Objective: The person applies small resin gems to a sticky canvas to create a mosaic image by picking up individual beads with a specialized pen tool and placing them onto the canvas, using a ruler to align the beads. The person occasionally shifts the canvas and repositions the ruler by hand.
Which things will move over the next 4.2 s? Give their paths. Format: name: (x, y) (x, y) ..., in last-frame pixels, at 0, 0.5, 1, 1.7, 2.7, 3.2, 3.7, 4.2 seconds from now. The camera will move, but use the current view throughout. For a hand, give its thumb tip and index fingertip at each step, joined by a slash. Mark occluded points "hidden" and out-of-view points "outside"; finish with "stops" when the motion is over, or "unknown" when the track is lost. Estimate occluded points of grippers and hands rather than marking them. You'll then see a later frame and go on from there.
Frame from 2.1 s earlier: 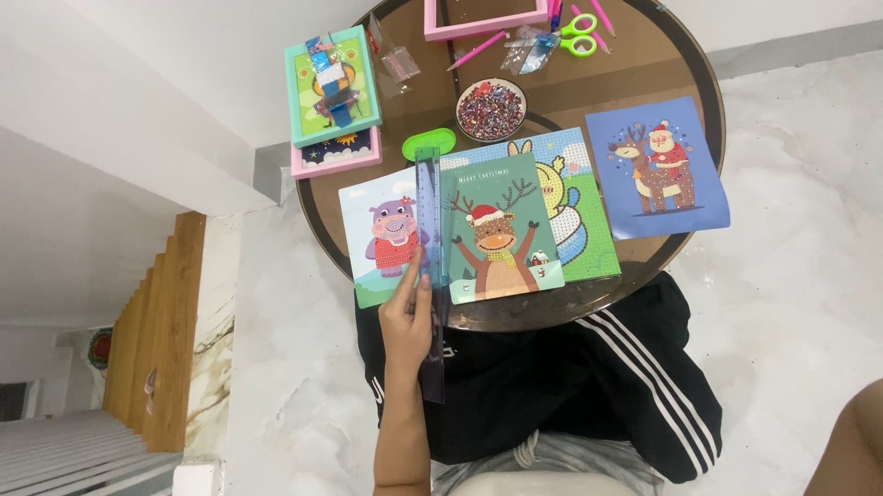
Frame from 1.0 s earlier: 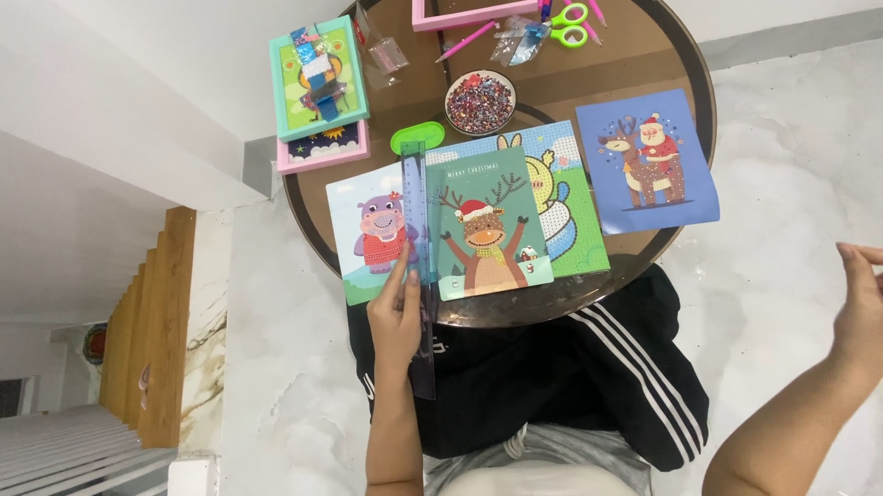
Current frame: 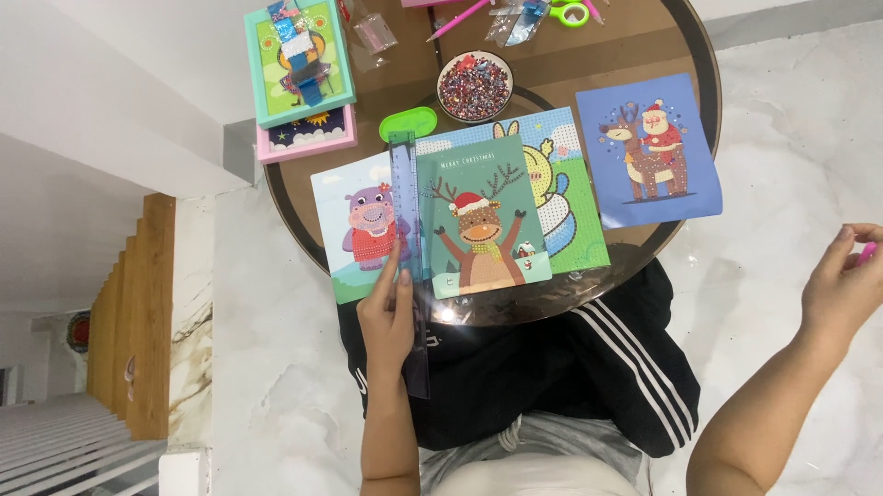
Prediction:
pink applicator pen: (868, 252) (858, 272) (868, 273) (856, 99) (493, 43) (493, 37) (503, 27) (505, 22)
right hand: (854, 230)/(852, 228) (824, 238)/(838, 244) (864, 232)/(846, 278) outside/(852, 69) (489, 31)/(483, 38) (490, 47)/(487, 36) (496, 29)/(498, 27) (498, 24)/(502, 24)

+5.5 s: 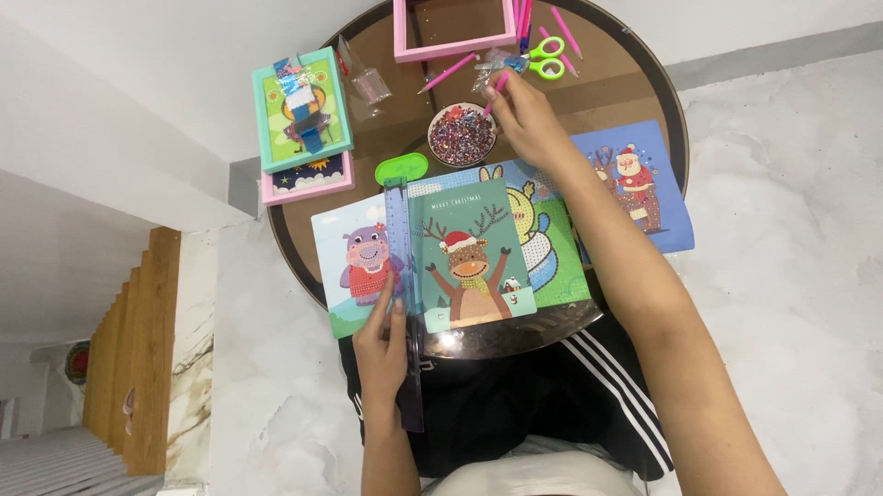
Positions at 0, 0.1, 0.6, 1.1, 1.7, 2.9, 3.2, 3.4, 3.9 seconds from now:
translucent blue ruler: (404, 303) (404, 304) (405, 304) (406, 305) (406, 304) (406, 305) (399, 298) (388, 270) (383, 243)
pink applicator pen: (494, 95) (494, 95) (494, 91) (480, 117) (480, 117) (491, 102) (505, 89) stops
left hand: (401, 304)/(391, 276) (400, 303)/(390, 275) (400, 304)/(392, 276) (402, 303)/(393, 277) (402, 303)/(395, 277) (403, 304)/(394, 277) (398, 303)/(391, 273) (388, 267)/(392, 235) (400, 217)/(407, 201)
right hand: (489, 91)/(489, 97) (490, 91)/(488, 97) (488, 95)/(490, 101) (476, 113)/(477, 121) (474, 115)/(477, 123) (488, 92)/(485, 101) (501, 78)/(497, 87) (502, 76)/(498, 88) (498, 84)/(498, 90)

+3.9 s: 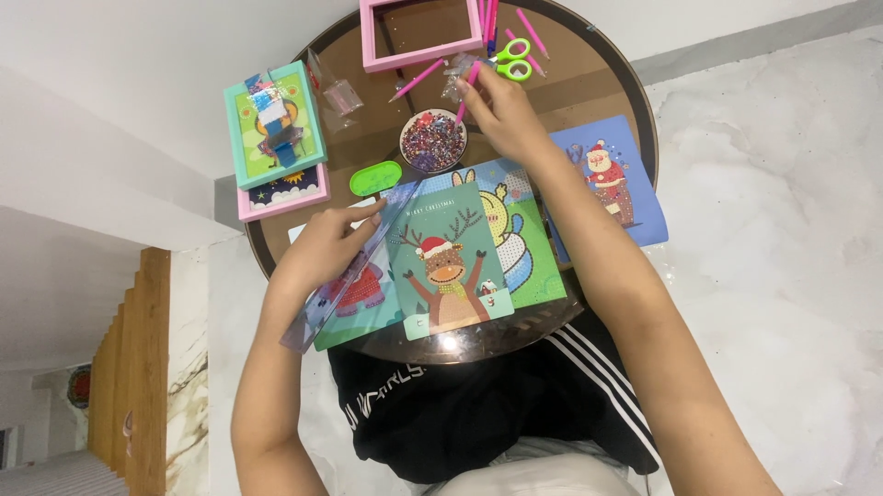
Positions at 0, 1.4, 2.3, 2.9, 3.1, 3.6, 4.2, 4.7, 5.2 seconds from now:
translucent blue ruler: (357, 249) (358, 245) (356, 242) (359, 240) (369, 240) (378, 243) (376, 243) (356, 255) (380, 312)
pink applicator pen: (468, 91) (454, 112) (452, 115) (466, 94) (472, 85) (470, 82) (460, 94) (457, 102) (433, 206)
left hand: (373, 223)/(381, 207) (374, 215)/(380, 199) (369, 212)/(379, 196) (371, 212)/(379, 192) (380, 217)/(383, 189) (391, 233)/(396, 194) (390, 225)/(395, 200) (361, 234)/(365, 206) (377, 327)/(358, 297)
right hand: (462, 87)/(463, 93) (449, 110)/(454, 116) (449, 115)/(453, 121) (461, 90)/(461, 96) (471, 76)/(462, 80) (476, 66)/(465, 72) (466, 76)/(455, 88) (457, 85)/(452, 101) (428, 192)/(427, 214)

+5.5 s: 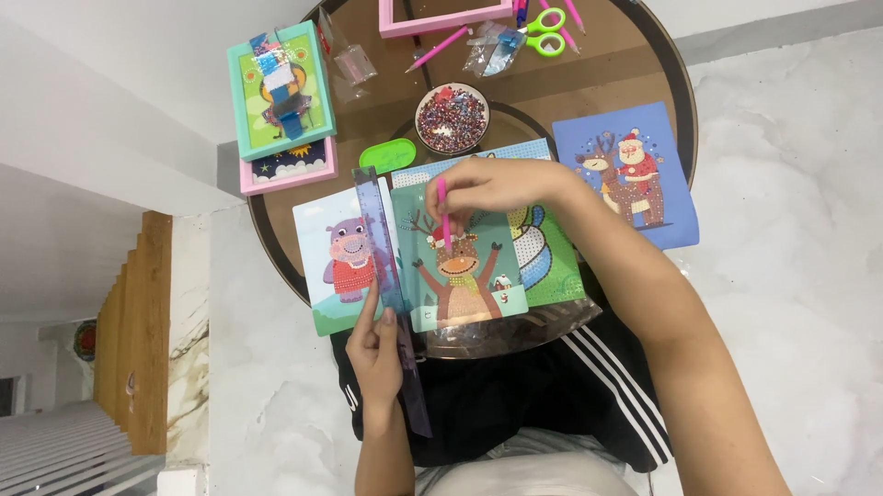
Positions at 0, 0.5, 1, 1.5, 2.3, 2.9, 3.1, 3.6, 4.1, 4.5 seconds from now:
pink applicator pen: (444, 215) (440, 221) (440, 220) (439, 222) (442, 217) (459, 203) stops
right hand: (438, 206)/(439, 228) (436, 214)/(437, 237) (440, 207)/(439, 230) (442, 210)/(438, 235) (445, 205)/(439, 229) (464, 197)/(459, 214) stops

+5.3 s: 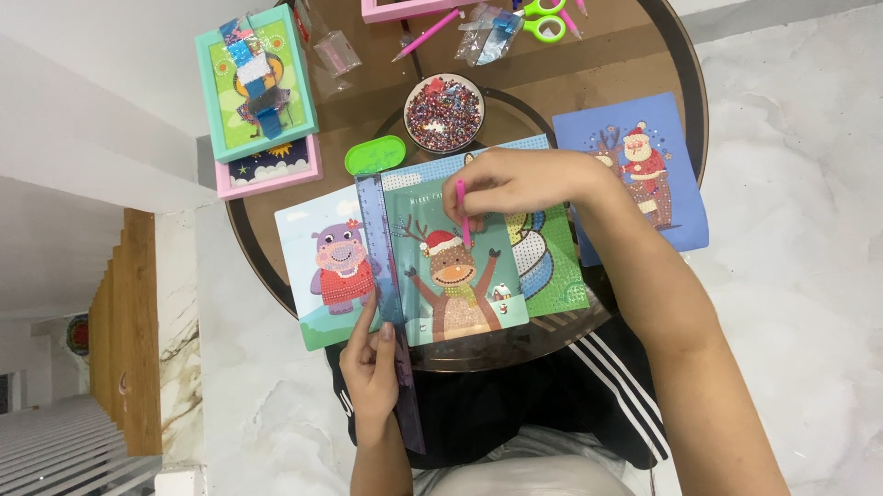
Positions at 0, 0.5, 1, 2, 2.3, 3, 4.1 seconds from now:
translucent blue ruler: (389, 310) (389, 310) (389, 310) (390, 311) (392, 311) (398, 334) (519, 423)
pink applicator pen: (464, 215) (458, 217) (439, 218) (437, 225) (437, 225) (462, 116) (496, 66)
left hand: (387, 328)/(374, 295) (387, 328)/(374, 293) (387, 327)/(373, 294) (388, 327)/(374, 294) (390, 328)/(376, 294) (396, 343)/(381, 302) (502, 443)/(516, 413)
right hand: (468, 208)/(464, 229) (461, 212)/(460, 233) (444, 215)/(437, 230) (443, 223)/(438, 238) (444, 224)/(436, 238) (473, 109)/(456, 114) (497, 68)/(486, 60)

